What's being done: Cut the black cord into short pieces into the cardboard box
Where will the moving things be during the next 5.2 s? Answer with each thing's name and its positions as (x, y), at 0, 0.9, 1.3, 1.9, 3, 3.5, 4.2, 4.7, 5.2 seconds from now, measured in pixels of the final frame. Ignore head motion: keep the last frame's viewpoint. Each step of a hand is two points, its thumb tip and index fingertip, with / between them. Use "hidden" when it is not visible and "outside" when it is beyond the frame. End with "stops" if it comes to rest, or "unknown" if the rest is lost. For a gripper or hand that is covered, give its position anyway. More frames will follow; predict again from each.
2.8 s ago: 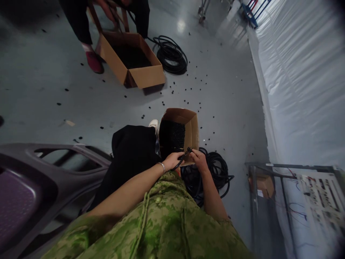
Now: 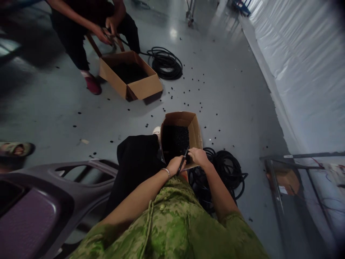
black scissors: (183, 160) (184, 161) (183, 162) (183, 163) (177, 155) (175, 155) (182, 156) (186, 159) (186, 159)
right hand: (189, 153)/(188, 153) (190, 153)/(189, 153) (189, 154)/(189, 154) (186, 157)/(187, 159) (179, 160)/(181, 163) (181, 163)/(181, 170) (188, 161)/(186, 159) (197, 153)/(193, 150) unknown

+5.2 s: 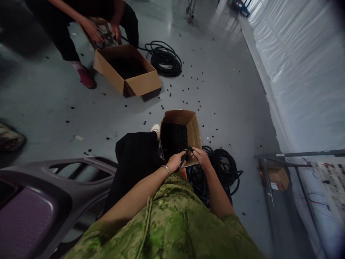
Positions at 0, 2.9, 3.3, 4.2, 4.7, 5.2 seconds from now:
left hand: (184, 162)/(188, 154) (184, 163)/(186, 159) (185, 161)/(184, 161) (185, 158)/(185, 157) stops

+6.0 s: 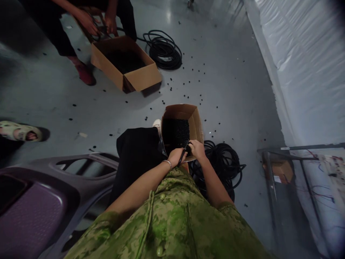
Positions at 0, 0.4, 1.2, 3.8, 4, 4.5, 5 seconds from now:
black scissors: (183, 154) (183, 153) (183, 153) hidden hidden (196, 122) (195, 117)
coiled black cord: (223, 164) (223, 164) (223, 164) hidden hidden (207, 138) (207, 138)
open cardboard box: (181, 130) (181, 130) (181, 130) (181, 130) (181, 130) (180, 123) (182, 125)

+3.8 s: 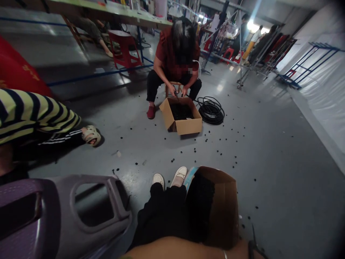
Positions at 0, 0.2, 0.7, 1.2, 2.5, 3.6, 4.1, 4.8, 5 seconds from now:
black scissors: hidden hidden (238, 219) (238, 209) (236, 209) (205, 246) (202, 258) outside outside
open cardboard box: (211, 205) (211, 205) (211, 199) (210, 197) (210, 199) (212, 217) stops

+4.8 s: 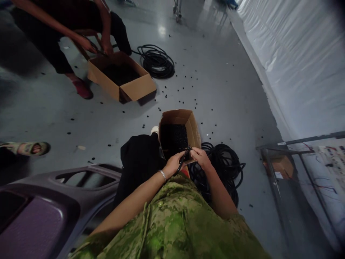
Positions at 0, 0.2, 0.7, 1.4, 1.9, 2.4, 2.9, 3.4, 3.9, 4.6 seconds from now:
left hand: (183, 164)/(188, 151) (183, 164)/(188, 151) (181, 164)/(187, 154) (183, 157)/(183, 158) (183, 156)/(184, 155) (182, 156)/(183, 157) (182, 155)/(183, 156) (181, 154)/(183, 158) (183, 157)/(182, 157) (181, 155)/(181, 157)
right hand: (190, 151)/(189, 154) (189, 151)/(189, 155) (188, 152)/(191, 158) (189, 148)/(190, 152) (186, 145)/(184, 144) (184, 147)/(183, 146) (183, 145)/(182, 145) (182, 146)/(180, 147) (182, 149)/(180, 149) (182, 147)/(181, 145)

